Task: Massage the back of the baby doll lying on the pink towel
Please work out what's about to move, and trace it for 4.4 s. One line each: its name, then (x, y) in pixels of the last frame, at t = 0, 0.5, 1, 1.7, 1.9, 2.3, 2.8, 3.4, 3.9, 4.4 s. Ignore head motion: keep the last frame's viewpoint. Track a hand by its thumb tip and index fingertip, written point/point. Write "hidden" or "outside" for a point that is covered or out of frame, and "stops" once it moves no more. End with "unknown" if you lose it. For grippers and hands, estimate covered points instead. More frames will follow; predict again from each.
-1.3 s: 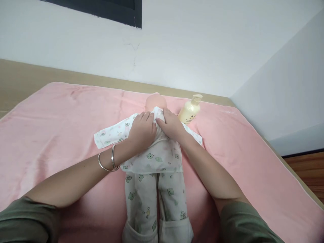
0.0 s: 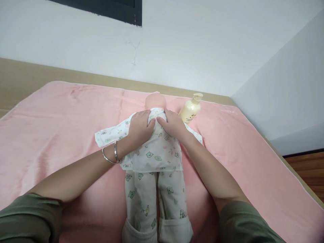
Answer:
right hand: (157, 116)/(161, 115) (158, 116)/(161, 115) (157, 119)/(160, 121) (159, 122)/(160, 120) (161, 117)/(161, 121) (159, 120)/(159, 121) (157, 122)/(157, 122) (158, 121)/(159, 121) stops

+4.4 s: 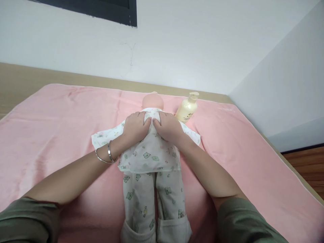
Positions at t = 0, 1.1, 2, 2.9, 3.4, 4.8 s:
left hand: (149, 117)/(147, 118) (148, 117)/(147, 120) (151, 123)/(151, 120) (148, 119)/(149, 118) (149, 118)/(147, 112) (150, 124)/(152, 115)
right hand: (155, 117)/(157, 120) (154, 123)/(154, 119) (156, 117)/(158, 116) (154, 119)/(156, 116) (155, 118)/(156, 111) (156, 117)/(157, 111)

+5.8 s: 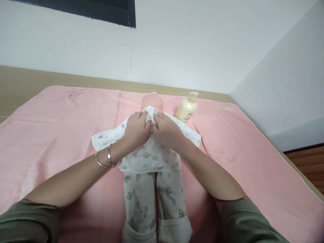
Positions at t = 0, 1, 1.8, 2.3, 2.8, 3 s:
left hand: (148, 120)/(149, 119) (146, 120)/(149, 115) (148, 121)/(150, 118) (143, 109)/(146, 108) (188, 68)/(195, 78) (187, 72)/(201, 82)
right hand: (154, 122)/(152, 121) (155, 119)/(149, 110) (153, 122)/(150, 112) (182, 128)/(171, 110) (191, 90)/(191, 77) (189, 92)/(183, 90)

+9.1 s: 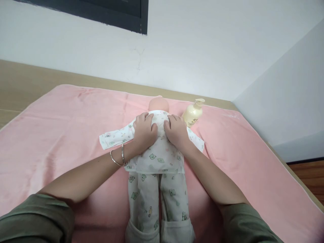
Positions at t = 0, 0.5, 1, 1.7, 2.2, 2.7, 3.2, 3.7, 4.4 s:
right hand: (166, 121)/(164, 119) (164, 121)/(163, 114) (162, 122)/(160, 113) (160, 122)/(161, 111) (159, 127)/(158, 116) (162, 123)/(166, 114) (160, 124)/(158, 114) (156, 128)/(150, 120) (160, 129)/(155, 115)

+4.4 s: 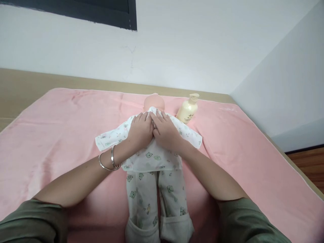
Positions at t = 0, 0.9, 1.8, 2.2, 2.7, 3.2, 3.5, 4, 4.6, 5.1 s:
right hand: (156, 127)/(150, 113) (160, 116)/(163, 112) (155, 128)/(157, 117) (157, 122)/(159, 114) (158, 121)/(160, 112) (158, 123)/(159, 115) (155, 128)/(156, 117) (155, 126)/(157, 115) (157, 123)/(160, 113) (160, 118)/(161, 112)

